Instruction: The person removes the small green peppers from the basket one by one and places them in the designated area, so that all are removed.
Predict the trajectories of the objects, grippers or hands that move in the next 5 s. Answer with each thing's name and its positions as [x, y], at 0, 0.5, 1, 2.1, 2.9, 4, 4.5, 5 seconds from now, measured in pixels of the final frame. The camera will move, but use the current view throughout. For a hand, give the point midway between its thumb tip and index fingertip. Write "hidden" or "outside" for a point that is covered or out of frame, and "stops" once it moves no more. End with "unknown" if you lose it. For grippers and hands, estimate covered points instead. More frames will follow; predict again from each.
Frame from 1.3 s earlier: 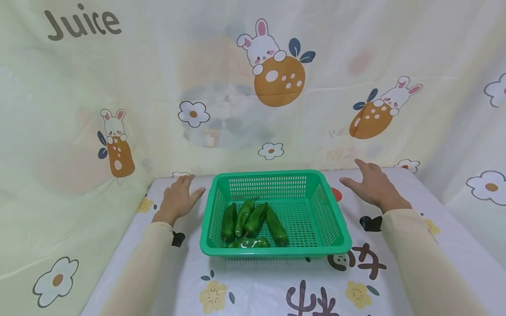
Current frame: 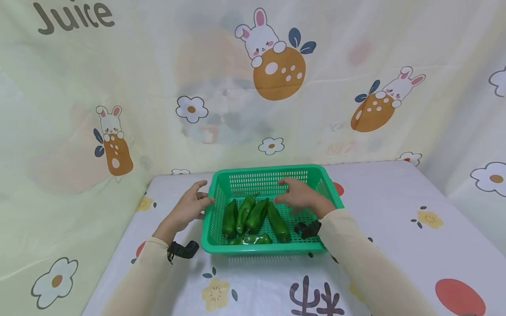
small green pepper: [278, 224] [278, 224] [279, 227] [286, 224] [288, 207] [328, 185] [344, 186] [351, 186]
right hand: [283, 189] [279, 202] [278, 207] [285, 215] [290, 193] [330, 172] [345, 172] [351, 173]

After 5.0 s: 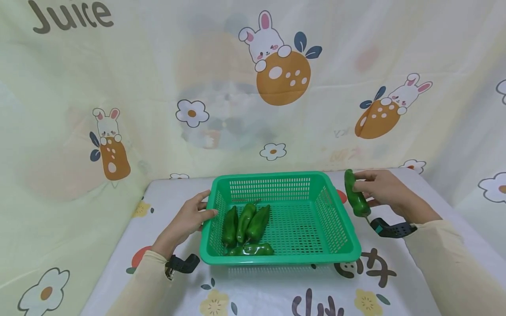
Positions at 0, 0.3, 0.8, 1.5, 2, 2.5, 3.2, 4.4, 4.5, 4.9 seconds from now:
small green pepper: [356, 195] [357, 196] [361, 202] [363, 211] [362, 216] [364, 220] [348, 211] stops
right hand: [356, 181] [358, 184] [362, 190] [365, 200] [365, 205] [367, 208] [365, 208] [319, 183] [316, 184] [292, 198]

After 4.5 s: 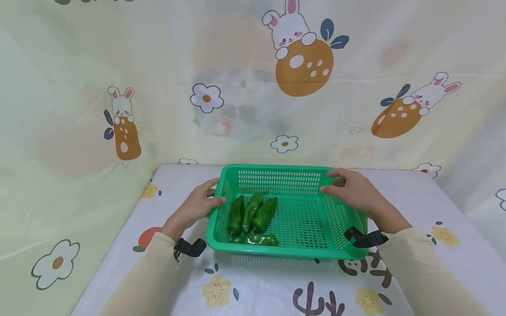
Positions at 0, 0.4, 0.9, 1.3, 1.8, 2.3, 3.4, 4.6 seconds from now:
small green pepper: [257, 240] [257, 240] [257, 240] [257, 240] [257, 240] [254, 240] [264, 230] [313, 192]
right hand: [328, 181] [301, 193] [281, 210] [275, 221] [271, 228] [269, 233] [281, 223] [329, 191]

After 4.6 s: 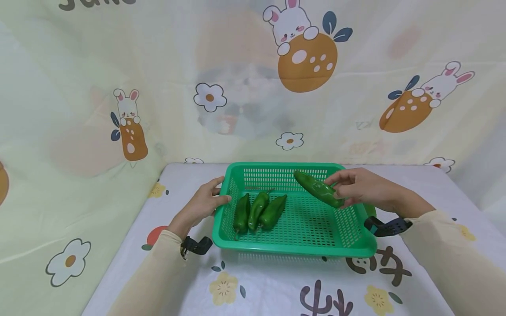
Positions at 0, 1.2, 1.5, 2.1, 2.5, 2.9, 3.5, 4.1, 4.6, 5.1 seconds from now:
small green pepper: [319, 190] [354, 183] [365, 183] [382, 192] [387, 200] [387, 206] [385, 209] [386, 210] [392, 210] [392, 210]
right hand: [335, 188] [370, 184] [380, 186] [393, 194] [398, 201] [398, 209] [395, 211] [393, 210] [399, 197] [351, 166]

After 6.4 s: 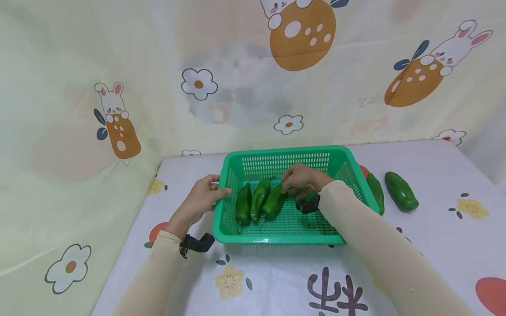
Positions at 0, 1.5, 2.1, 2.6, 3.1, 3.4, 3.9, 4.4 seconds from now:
small green pepper: [274, 202] [274, 207] [300, 186] [320, 176] [348, 169] [368, 167] [397, 164] [421, 169]
right hand: [288, 183] [289, 186] [319, 169] [342, 162] [371, 158] [393, 158] [423, 159] [446, 165]

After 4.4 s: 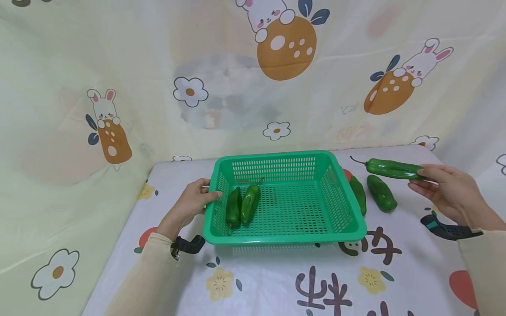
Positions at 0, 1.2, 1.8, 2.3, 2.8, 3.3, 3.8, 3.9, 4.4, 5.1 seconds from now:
small green pepper: [394, 169] [408, 185] [403, 189] [401, 192] stops
right hand: [418, 166] [431, 186] [426, 193] [422, 202] [433, 182] [374, 148] [307, 151] [295, 157] [269, 176] [260, 190]

